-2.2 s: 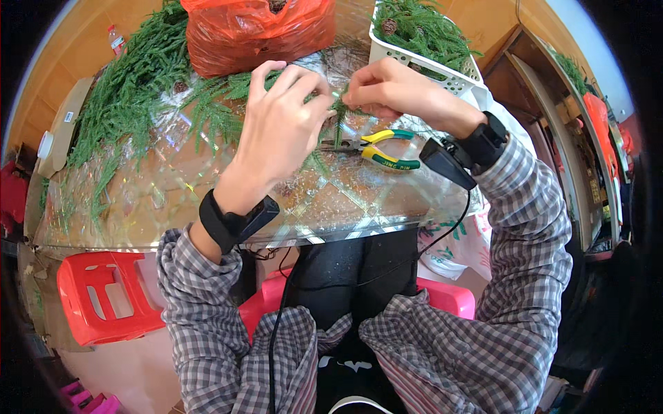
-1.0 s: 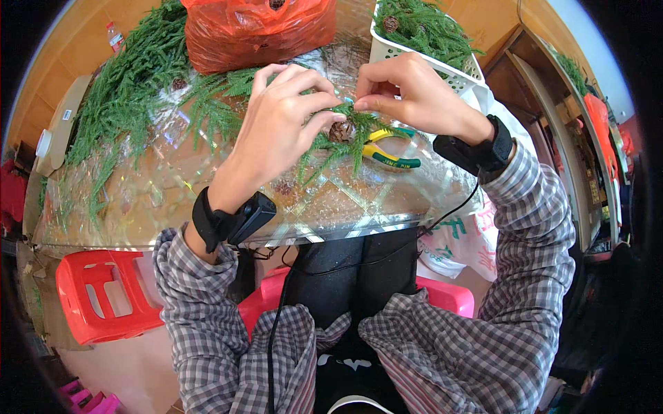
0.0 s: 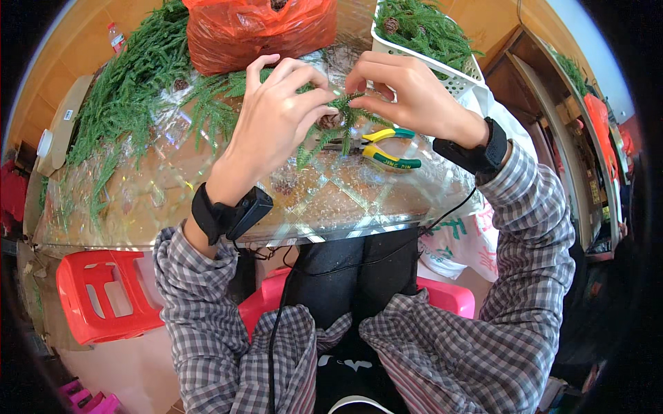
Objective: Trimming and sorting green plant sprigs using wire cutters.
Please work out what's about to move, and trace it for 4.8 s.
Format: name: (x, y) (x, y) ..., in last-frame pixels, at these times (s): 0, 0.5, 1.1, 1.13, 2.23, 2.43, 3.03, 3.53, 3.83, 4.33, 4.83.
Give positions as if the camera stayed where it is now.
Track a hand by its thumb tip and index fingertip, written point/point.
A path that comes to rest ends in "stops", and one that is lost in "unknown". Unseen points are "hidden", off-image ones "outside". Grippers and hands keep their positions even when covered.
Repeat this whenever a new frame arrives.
green sprig bundle with pine cone: (331, 120) (334, 126) (332, 114) (332, 114) (345, 109) (332, 112) (337, 131) (341, 137) (336, 117) (321, 103) (314, 90)
left hand: (322, 109)/(324, 98) (324, 111)/(324, 101) (321, 107)/(323, 99) (321, 109)/(322, 101) (327, 108)/(329, 101) (314, 109)/(317, 102) (324, 120)/(323, 110) (328, 123)/(326, 114) (317, 113)/(319, 108) (314, 93)/(311, 83) (303, 76)/(295, 80)
right hand: (359, 104)/(357, 87) (363, 100)/(359, 88) (367, 92)/(363, 92) (369, 92)/(364, 90) (357, 96)/(360, 97) (352, 102)/(354, 106) (364, 105)/(357, 91) (365, 110)/(364, 103) (357, 98)/(356, 98) (367, 107)/(369, 99) (395, 162)/(387, 130)

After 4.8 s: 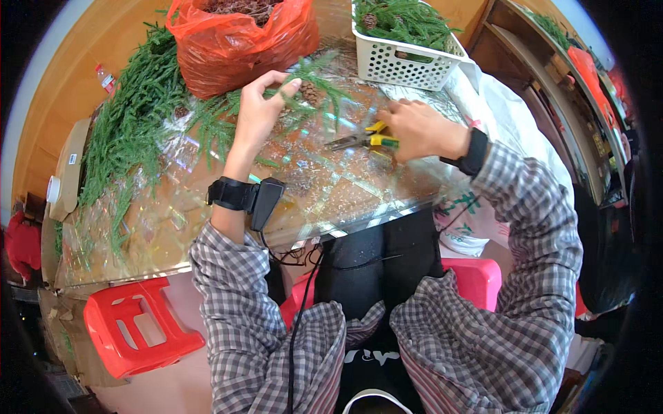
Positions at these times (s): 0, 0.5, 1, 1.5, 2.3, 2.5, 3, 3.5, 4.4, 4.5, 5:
green sprig bundle with pine cone: (310, 94) (299, 88) (282, 84) (282, 86) (288, 115) (283, 123) (283, 126) (292, 132) (288, 140) (285, 141) (293, 111)
yellow and green handled pliers: (373, 137) (363, 71) (332, 79) (337, 80) (350, 78) (349, 81) (347, 84) (345, 89) (349, 90) (349, 91) (349, 80)
left hand: (297, 83)/(290, 88) (296, 81)/(282, 75) (283, 87)/(267, 78) (280, 88)/(267, 82) (280, 101)/(277, 96) (278, 105)/(277, 102) (277, 108)/(276, 105) (289, 115)/(287, 114) (285, 118)/(290, 117) (283, 118)/(288, 117) (287, 100)/(280, 90)
right hand: (399, 149)/(385, 120) (385, 93)/(380, 71) (358, 100)/(352, 78) (360, 100)/(354, 78) (366, 91)/(362, 65) (365, 91)/(361, 65) (365, 96)/(356, 68) (358, 101)/(350, 71) (363, 97)/(355, 69) (363, 98)/(355, 71) (369, 92)/(359, 69)

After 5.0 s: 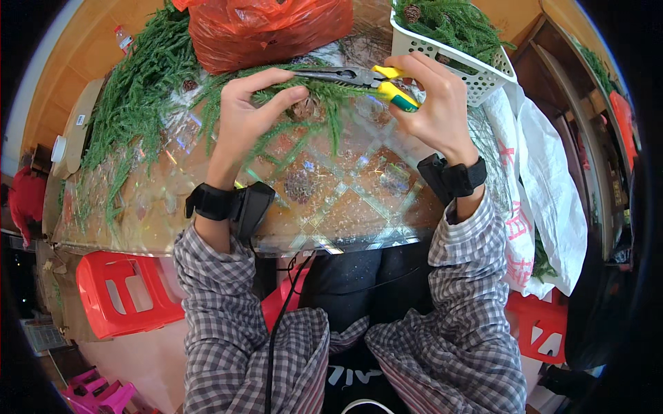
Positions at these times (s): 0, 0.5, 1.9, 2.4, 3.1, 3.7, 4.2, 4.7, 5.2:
green sprig bundle with pine cone: (305, 107) (300, 102) (289, 156) (301, 96) (295, 85) (298, 88) (302, 87) stops
yellow and green handled pliers: (377, 82) (371, 82) (371, 107) (375, 81) (382, 72) (373, 78) (379, 73) (375, 78) (370, 79)
left hand: (300, 93)/(293, 79) (300, 91)/(295, 81) (278, 135)/(311, 132) (299, 85)/(295, 75) (295, 75)/(287, 51) (298, 77)/(278, 68) (295, 73)/(285, 68) stops
right hand: (399, 97)/(392, 68) (396, 102)/(387, 72) (390, 118)/(372, 85) (394, 104)/(388, 70) (400, 89)/(400, 59) (396, 100)/(391, 70) (394, 93)/(399, 68) (398, 98)/(396, 71) (396, 99)/(393, 71)

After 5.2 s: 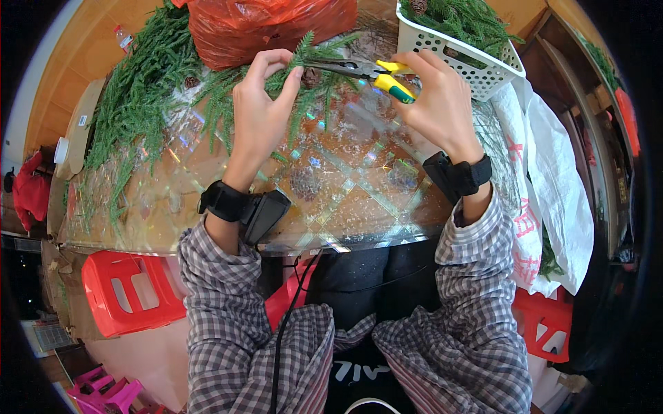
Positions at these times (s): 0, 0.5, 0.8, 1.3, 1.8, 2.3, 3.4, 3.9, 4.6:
green sprig bundle with pine cone: (310, 78) (314, 76) (318, 78) (327, 77) (328, 83) (314, 81) (355, 101) (323, 79) (310, 72)
yellow and green handled pliers: (377, 73) (375, 72) (379, 69) (379, 71) (377, 73) (370, 78) (395, 61) (396, 50) (381, 74)
left hand: (300, 71)/(287, 59) (298, 70)/(284, 62) (298, 73)/(285, 64) (314, 78)/(305, 66) (306, 78)/(304, 77) (307, 80)/(287, 64) (330, 94)/(336, 85) (313, 81)/(309, 84) (300, 76)/(290, 69)
right hand: (404, 93)/(400, 65) (402, 96)/(400, 67) (402, 96)/(399, 65) (402, 95)/(402, 68) (403, 96)/(403, 70) (399, 101)/(389, 67) (371, 95)/(374, 82) (388, 82)/(396, 63) (402, 97)/(397, 67)

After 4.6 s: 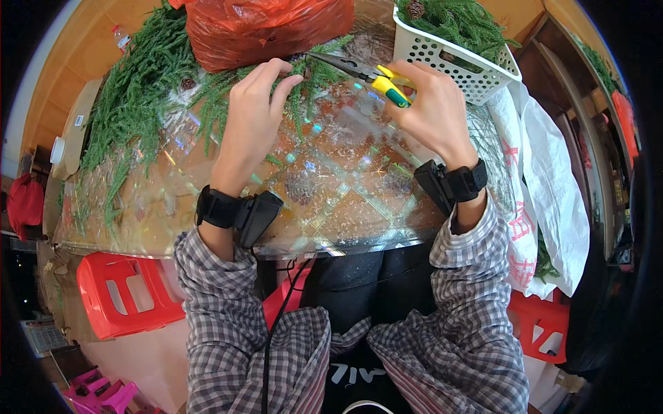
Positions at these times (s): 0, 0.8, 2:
green sprig bundle with pine cone: (306, 76) (308, 78) (313, 103)
left hand: (295, 80)/(286, 73) (304, 83)/(296, 70) (295, 84)/(301, 77)

